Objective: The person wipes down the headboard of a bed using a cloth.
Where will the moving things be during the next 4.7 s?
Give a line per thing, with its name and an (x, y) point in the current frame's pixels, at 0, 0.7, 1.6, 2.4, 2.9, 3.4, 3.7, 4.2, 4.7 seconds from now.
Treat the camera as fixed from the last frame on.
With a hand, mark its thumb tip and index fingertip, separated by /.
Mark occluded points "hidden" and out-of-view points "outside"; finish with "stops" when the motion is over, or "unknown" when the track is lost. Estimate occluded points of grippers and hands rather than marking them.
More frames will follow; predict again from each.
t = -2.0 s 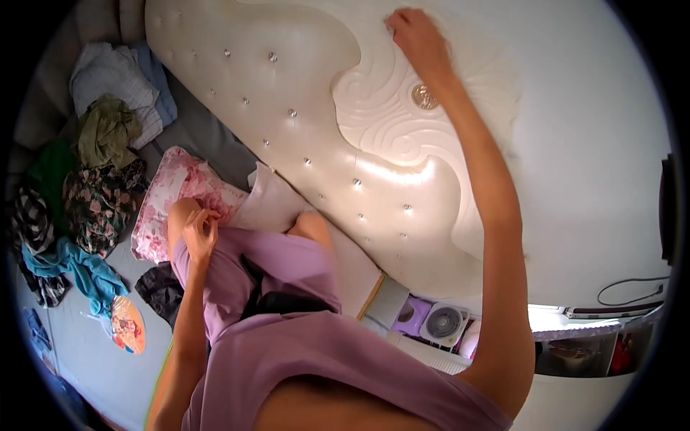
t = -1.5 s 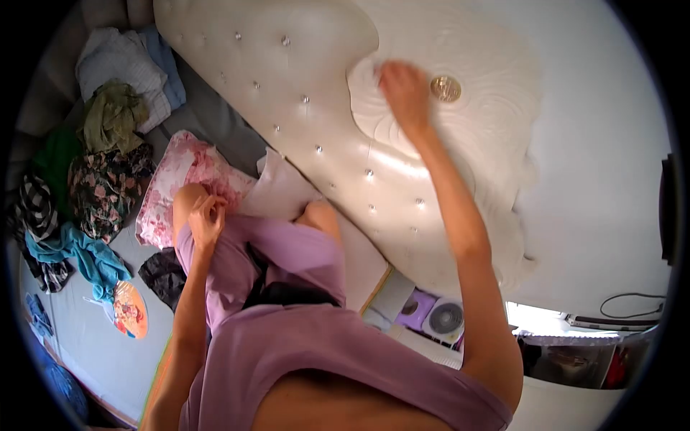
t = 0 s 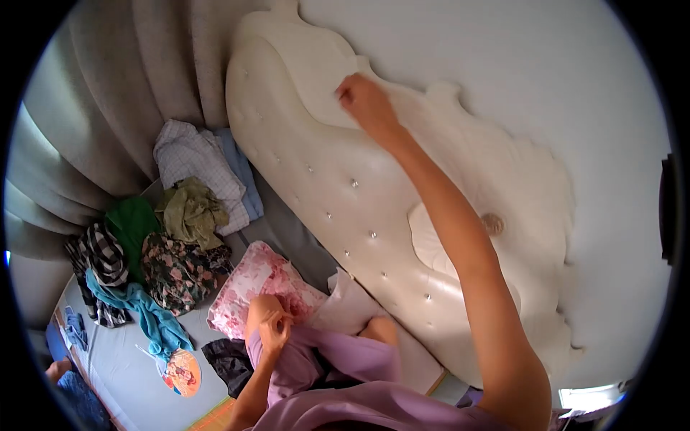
small crumpled white wiping cloth: (340, 96) (292, 3) (280, 3) (287, 2) (296, 6) (296, 18) (311, 26) (351, 56) (311, 24)
left hand: (285, 319)/(288, 318) (263, 305)/(264, 303) (252, 309)/(253, 309) (257, 303)/(257, 304) (258, 304)/(260, 304) (259, 303)/(261, 304) (261, 304)/(262, 304) (264, 297)/(266, 297) (261, 303)/(263, 303)
right hand: (347, 102)/(343, 96) (295, 4)/(292, 2) (283, 2)/(278, 4) (288, 1)/(284, 1) (291, 3)/(292, 3) (297, 18)/(293, 18) (314, 27)/(311, 27) (352, 53)/(349, 52) (315, 18)/(311, 21)

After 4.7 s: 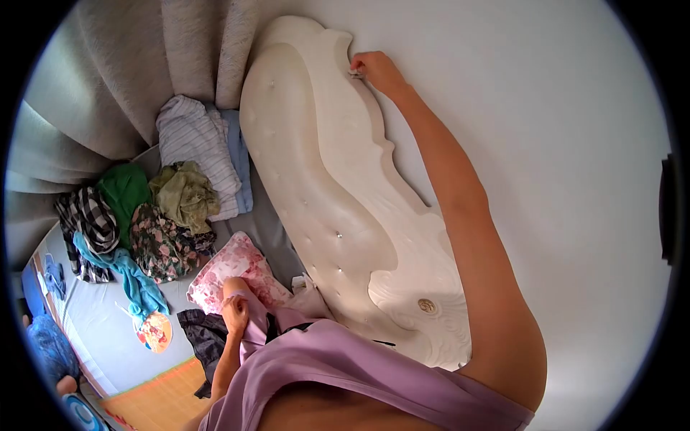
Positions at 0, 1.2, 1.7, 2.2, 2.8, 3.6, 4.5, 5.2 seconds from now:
small crumpled white wiping cloth: (356, 72) (381, 113) (381, 139) (384, 137) (378, 143) (384, 144) (386, 144) (389, 142)
right hand: (362, 67)/(357, 67) (382, 113)/(377, 111) (386, 139)/(379, 137) (391, 136)/(385, 134) (382, 140)/(377, 143) (388, 141)/(385, 142) (392, 142)/(386, 140) (398, 144)/(392, 140)

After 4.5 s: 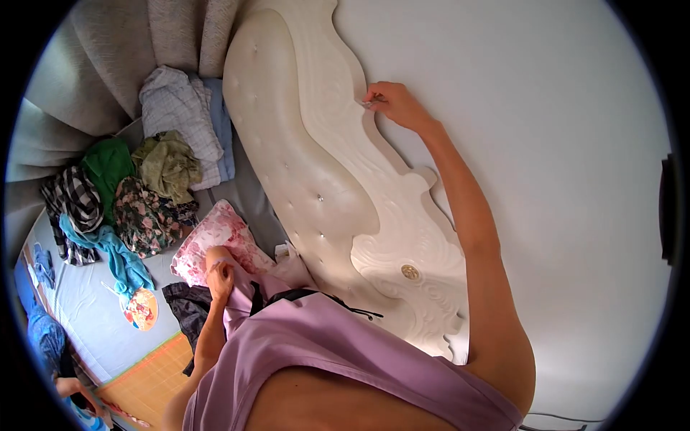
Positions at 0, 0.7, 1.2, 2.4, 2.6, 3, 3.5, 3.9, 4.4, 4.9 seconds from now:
small crumpled white wiping cloth: (369, 103) (372, 102) (367, 118) (401, 169) (384, 119) (385, 138) (400, 169) (428, 140) (416, 167) (428, 199)
right hand: (374, 102)/(368, 100) (381, 105)/(374, 101) (369, 120)/(374, 118) (409, 172)/(409, 167) (391, 132)/(393, 129) (387, 139)/(389, 140) (418, 172)/(410, 172) (428, 140)/(423, 139) (419, 168)/(416, 165) (423, 203)/(428, 193)

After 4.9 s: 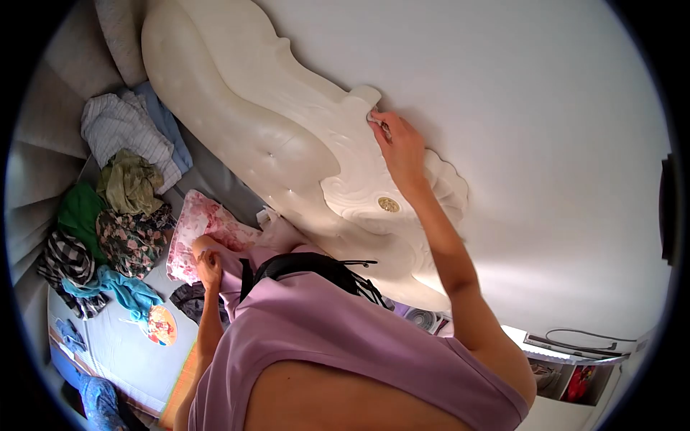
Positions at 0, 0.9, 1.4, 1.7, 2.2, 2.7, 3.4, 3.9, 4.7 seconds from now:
small crumpled white wiping cloth: (376, 121) (383, 120) (412, 159) (360, 124) hidden hidden hidden (419, 156) (349, 117)
left hand: (215, 255)/(215, 252) (220, 255)/(221, 251) (223, 256)/(223, 252) (223, 255)/(221, 251) (221, 257)/(220, 252) (221, 257)/(221, 251) (231, 253)/(231, 249) (234, 262)/(234, 258) (268, 240)/(267, 238)
right hand: (373, 127)/(375, 115) (400, 127)/(390, 124) (430, 167)/(417, 158) (365, 120)/(358, 120) (351, 109)/(341, 107) (396, 156)/(382, 149) (481, 196)/(473, 188) (436, 162)/(426, 160) (357, 131)/(353, 125)

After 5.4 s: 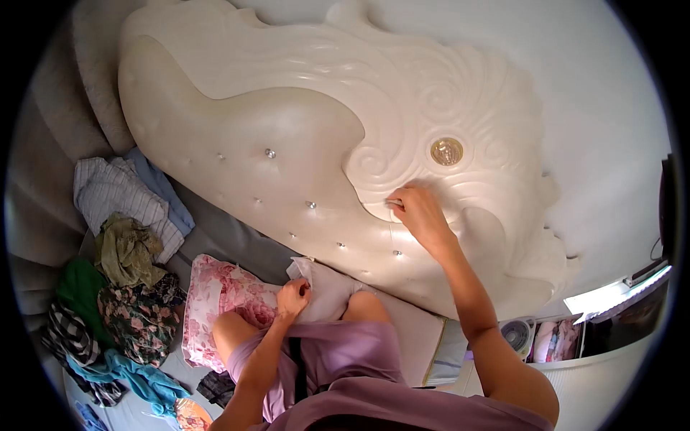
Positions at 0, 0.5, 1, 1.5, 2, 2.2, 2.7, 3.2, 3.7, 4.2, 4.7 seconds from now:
small crumpled white wiping cloth: (392, 204) (345, 67) (241, 92) (322, 50) (315, 46) (288, 51) (223, 37) (224, 66) (180, 54) (194, 66) (221, 72)
right hand: (398, 204)/(391, 199) (362, 75)/(350, 65) (252, 88)/(245, 82) (326, 47)/(320, 35) (327, 51)/(316, 40) (305, 55)/(292, 48) (230, 35)/(227, 34) (230, 58)/(225, 61) (187, 48)/(184, 49) (201, 62)/(197, 64) (230, 64)/(225, 69)

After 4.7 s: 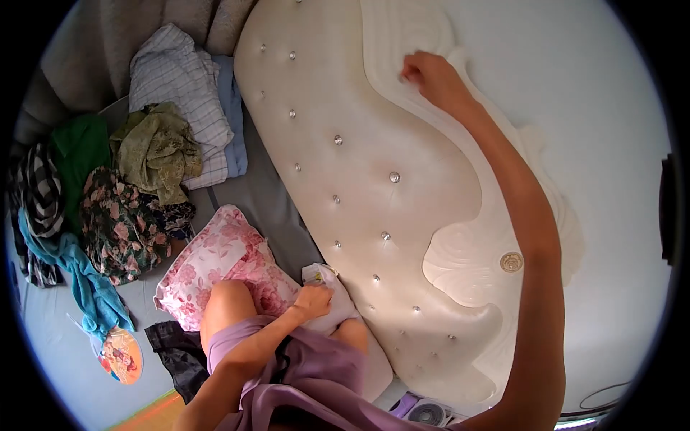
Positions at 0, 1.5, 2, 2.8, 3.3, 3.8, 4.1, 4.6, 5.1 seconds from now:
small crumpled white wiping cloth: (408, 78) (389, 326) (325, 295) outside hidden outside outside hidden hidden
left hand: (327, 301)/(326, 297) (215, 293)/(214, 284) (130, 332)/(130, 313) (131, 338)/(134, 332) (143, 337)/(154, 338) outside (268, 392)/(282, 411) (267, 395)/(281, 408) (368, 430)/(374, 429)
right hand: (419, 79)/(413, 79) (391, 330)/(390, 326) (328, 302)/(331, 287) outside unknown

